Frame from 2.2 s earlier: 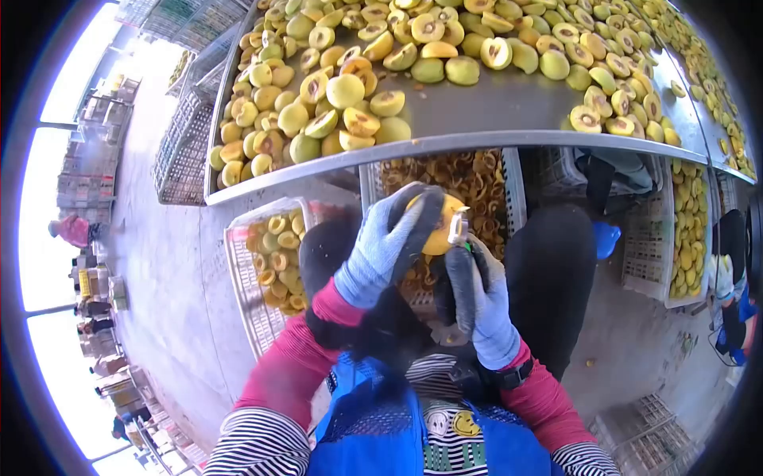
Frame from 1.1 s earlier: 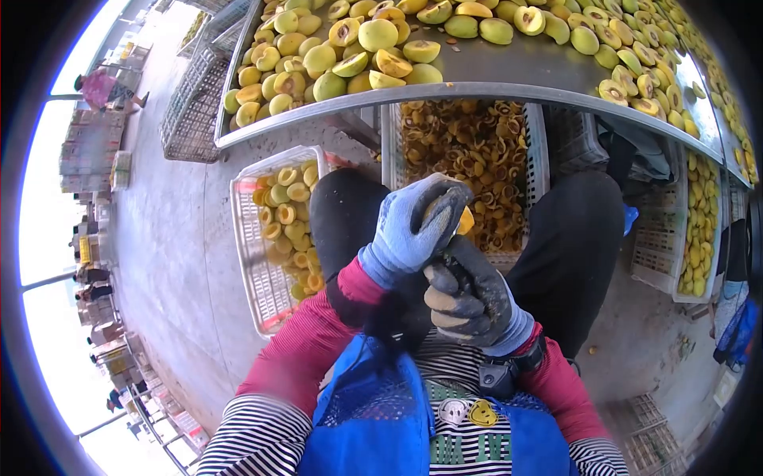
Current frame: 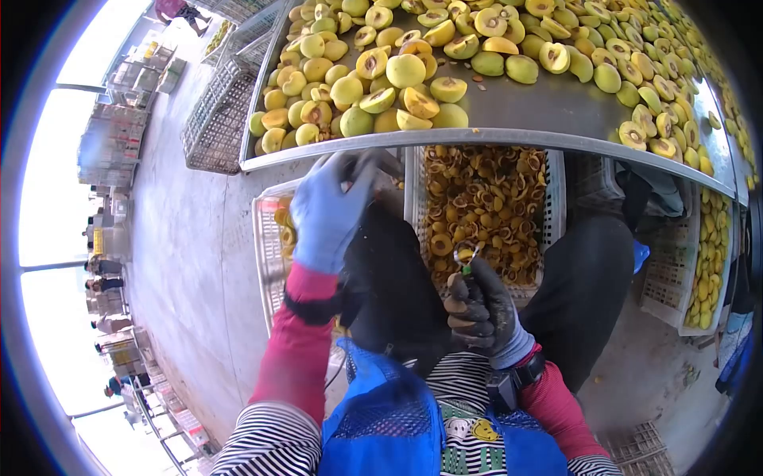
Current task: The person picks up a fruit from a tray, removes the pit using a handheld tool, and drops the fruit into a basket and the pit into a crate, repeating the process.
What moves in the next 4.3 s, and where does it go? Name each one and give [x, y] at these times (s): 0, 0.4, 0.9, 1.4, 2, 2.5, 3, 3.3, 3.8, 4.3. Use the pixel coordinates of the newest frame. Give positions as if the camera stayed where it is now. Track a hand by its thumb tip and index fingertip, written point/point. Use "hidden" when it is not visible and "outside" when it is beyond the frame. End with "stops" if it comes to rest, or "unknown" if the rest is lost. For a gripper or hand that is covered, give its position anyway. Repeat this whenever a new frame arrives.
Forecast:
green-handled metal pitting tool: [466, 267] [487, 238] [490, 239] hidden hidden hidden hidden [499, 254] [489, 240] [533, 214]
yellow peach half: [414, 120] [449, 106] [482, 211] [495, 232] [484, 245] [463, 242] [452, 261] hidden hidden hidden
yellow peach half: [420, 102] [420, 102] [420, 102] [420, 102] [420, 102] [420, 102] [420, 102] [420, 102] [460, 96] [488, 228]
left hand: [385, 167]/[356, 168] [459, 111]/[443, 94] [470, 193]/[479, 180] [475, 226]/[482, 202] [480, 236]/[487, 223] [458, 231]/[471, 235] [424, 236]/[439, 239] [327, 220]/[301, 199] [468, 127]/[450, 84] [518, 270]/[510, 175]
right hand: [484, 267]/[468, 298] [501, 242]/[478, 265] [477, 255]/[488, 233] [498, 280]/[499, 254] [441, 295]/[435, 264] [471, 260]/[448, 284] [479, 282]/[453, 295] [515, 258]/[481, 254] [502, 253]/[481, 259] [520, 226]/[505, 220]

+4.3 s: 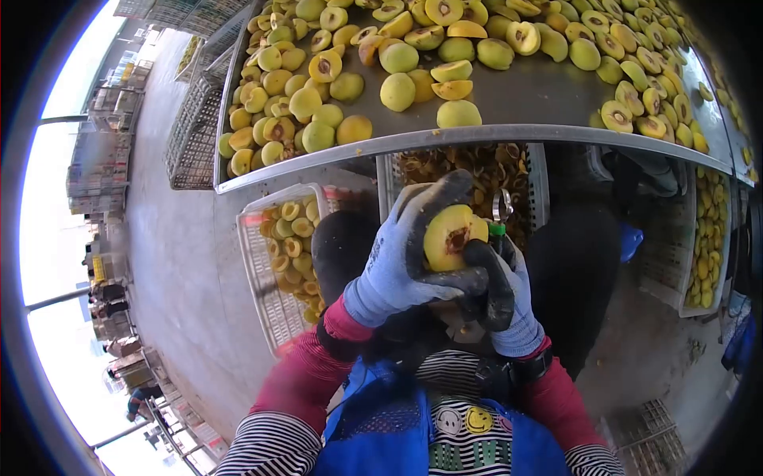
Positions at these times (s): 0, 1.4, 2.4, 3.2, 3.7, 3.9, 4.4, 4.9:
green-handled metal pitting tool: [497, 225] hidden [477, 237] [453, 292] [449, 271] [447, 249] [457, 231] [444, 273]
yellow peach half: [454, 238] [457, 266] hidden hidden hidden hidden hidden hidden
yellow-green peach half: [397, 92] [397, 92] [401, 57] [461, 255] [329, 339] hidden hidden hidden
green peach half: [318, 137] [318, 137] [318, 137] [318, 137] [318, 137] [318, 137] [383, 187] [430, 256]
peach pit with flesh: hidden hidden hidden hidden hidden hidden [389, 187] [428, 262]
left hand: [482, 289]/[465, 188] [431, 266]/[432, 243] [421, 90]/[401, 98] [457, 239]/[464, 225] [280, 210]/[277, 205] [307, 130]/[285, 154] [386, 179]/[388, 153] [421, 244]/[428, 217]
right hand: [482, 241]/[468, 234] [453, 305]/[429, 313] [490, 241]/[460, 279] [467, 285]/[445, 323] [463, 265]/[446, 296] [461, 250]/[441, 282] [457, 239]/[442, 257] [435, 288]/[444, 272]

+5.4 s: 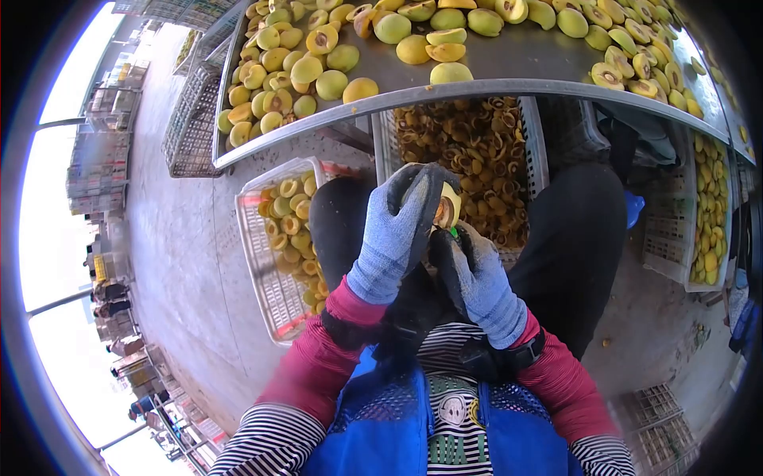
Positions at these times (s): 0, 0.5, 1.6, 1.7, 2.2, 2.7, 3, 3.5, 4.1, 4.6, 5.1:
green-handled metal pitting tool: [453, 232] [455, 237] [449, 234] [445, 230] [468, 178] [454, 206] [450, 236] [445, 200] [470, 175] [445, 221] [464, 222]
green peach half: [442, 207] [444, 212] [290, 204] [278, 189] hidden hidden hidden hidden hidden hidden hidden
orange-yellow peach half: [360, 92] [360, 92] [360, 92] [360, 92] [378, 72] [445, 174] [458, 204] hidden hidden hidden hidden
yellow-green peach half: [331, 84] [331, 84] [331, 84] [331, 84] [331, 84] [331, 84] [331, 84] [331, 84] [392, 121] [445, 193] [364, 211]
left hand: [436, 182]/[445, 174] [439, 186]/[444, 177] [292, 194]/[284, 184] [290, 175]/[272, 172] [389, 83]/[380, 73] [426, 150]/[442, 142] [454, 176]/[469, 181] [320, 104]/[303, 106] [371, 92]/[389, 90] [432, 171]/[445, 162] [333, 186]/[348, 178]
right hand: [441, 250]/[439, 225] [446, 248]/[440, 234] [464, 222]/[451, 259] [460, 219]/[445, 259] [475, 185]/[451, 213] [440, 223]/[440, 201] [463, 226]/[439, 265] [462, 202]/[439, 230] [472, 182]/[453, 203] [441, 242]/[433, 222] [479, 215]/[470, 255]

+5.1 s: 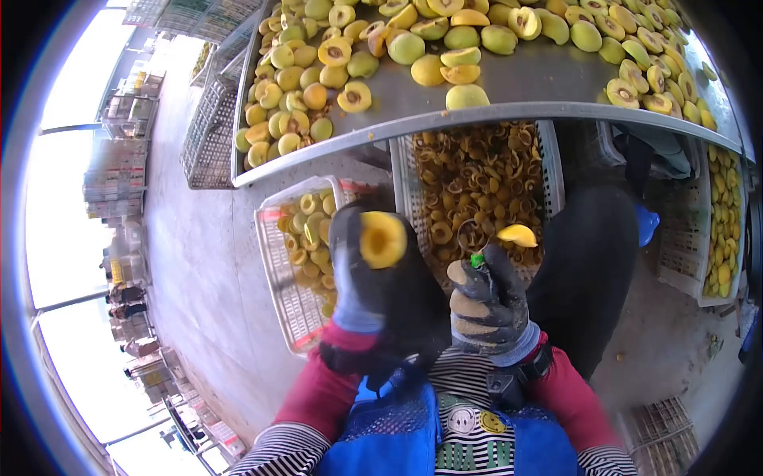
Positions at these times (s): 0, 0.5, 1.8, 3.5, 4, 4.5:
green-handled metal pitting tool: [477, 257] [466, 223] [476, 270] [443, 276] [457, 212] [465, 214]
yellow-green peach half: [354, 98] [362, 89] [448, 263] hidden hidden hidden
yellow peach half: hidden hidden [320, 77] [429, 245] hidden hidden
yellow peach half: hidden hidden [303, 100] [303, 100] [333, 98] [452, 173]
peach pit with flesh: [354, 98] hidden [476, 243] hidden hidden hidden
left hand: [351, 217]/[365, 207] [365, 95]/[348, 83] [437, 250]/[436, 230] [435, 233]/[441, 206] [334, 102]/[312, 92] [439, 162]/[452, 156]
right hand: [493, 249]/[482, 291] [478, 224]/[457, 255] [489, 255]/[474, 305] [457, 258]/[446, 312] [471, 216]/[448, 246] [451, 241]/[456, 219]

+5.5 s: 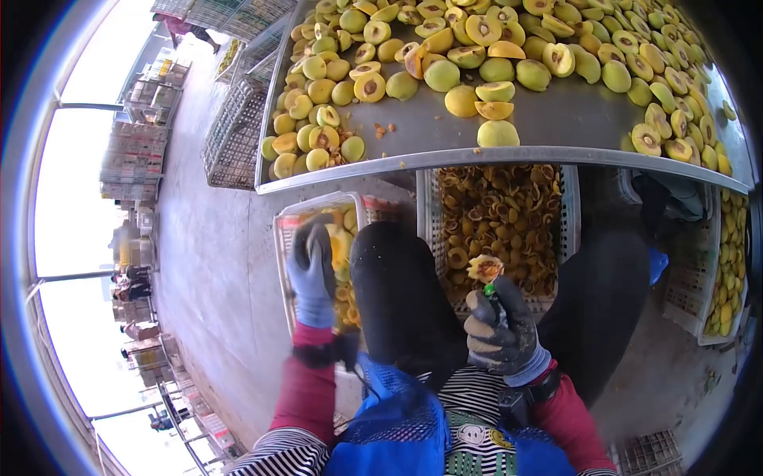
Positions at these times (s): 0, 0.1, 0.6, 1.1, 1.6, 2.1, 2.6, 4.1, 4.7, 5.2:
green-handled metal pitting tool: [489, 288] [480, 287] [481, 253] [472, 275] [471, 300] [496, 311] [444, 301] [499, 249] [487, 237] [539, 203]
yellow peach half: [324, 139] [324, 139] [351, 146] [453, 251] [468, 276] [451, 283] [421, 292] hidden hidden hidden
peach pit with flesh: [485, 269] [476, 267] [482, 242] hidden hidden hidden hidden hidden hidden hidden
peach pit with flesh: hidden hidden hidden [450, 258] [466, 287] [500, 288] hidden hidden hidden hidden
left hand: [340, 241]/[330, 226] [319, 218]/[303, 205] [361, 149]/[349, 139] [429, 228]/[451, 220] [446, 263]/[453, 242] [449, 287]/[453, 252] [407, 280]/[412, 255] [349, 92]/[349, 81] [480, 51]/[500, 42] [456, 102]/[452, 95]
right hand: [509, 275]/[493, 307] [495, 275]/[478, 311] [492, 254]/[468, 287] [463, 289]/[460, 269] [463, 318]/[462, 297] [507, 305]/[484, 339] [453, 324]/[450, 296] [498, 261]/[509, 238] [492, 256]/[499, 225] [514, 231]/[522, 199]

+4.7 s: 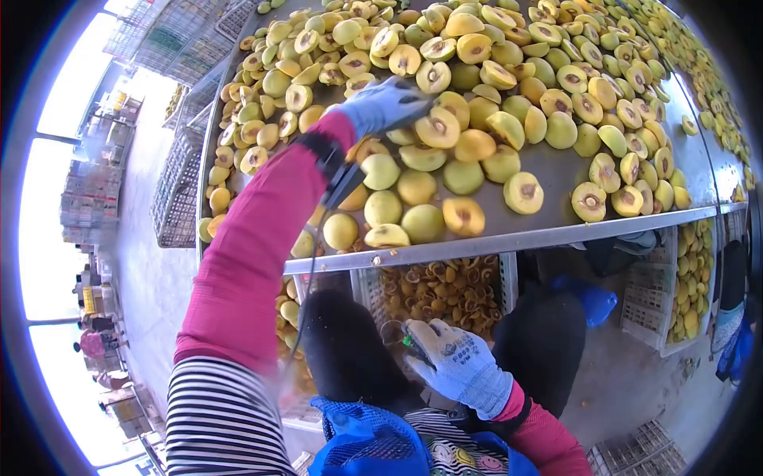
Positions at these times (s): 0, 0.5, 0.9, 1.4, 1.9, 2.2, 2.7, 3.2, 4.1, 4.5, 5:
green-handled metal pitting tool: [407, 340] [454, 314] [407, 364] [397, 390] [406, 390] [410, 384] [404, 392] [387, 423] [385, 383] [420, 347] [400, 379]
orange-yellow peach half: hidden [328, 244] [383, 379] [375, 384] [383, 389] [394, 385] [388, 387] [375, 419] hidden hidden hidden
red-blushed peach half: hidden hidden [311, 224] [311, 224] [311, 224] [311, 224] [311, 224] [311, 224] [311, 224] [334, 238] [383, 377]
left hand: [403, 118]/[425, 104] [357, 233]/[357, 213] [367, 363]/[380, 344] [357, 384]/[353, 360] [376, 379]/[388, 368] [380, 378]/[389, 362] [367, 381]/[380, 363] [388, 424]/[386, 408] [288, 280]/[271, 261] [338, 241]/[338, 227] [368, 364]/[372, 347]
right hand: [413, 357]/[419, 327] [428, 343]/[437, 309] [388, 379]/[389, 368] [388, 401]/[397, 390] [401, 403]/[401, 379] [401, 400]/[403, 377] [395, 408]/[400, 382] [401, 408]/[386, 445] [398, 376]/[380, 402] [423, 358]/[404, 366] [396, 392]/[402, 375]

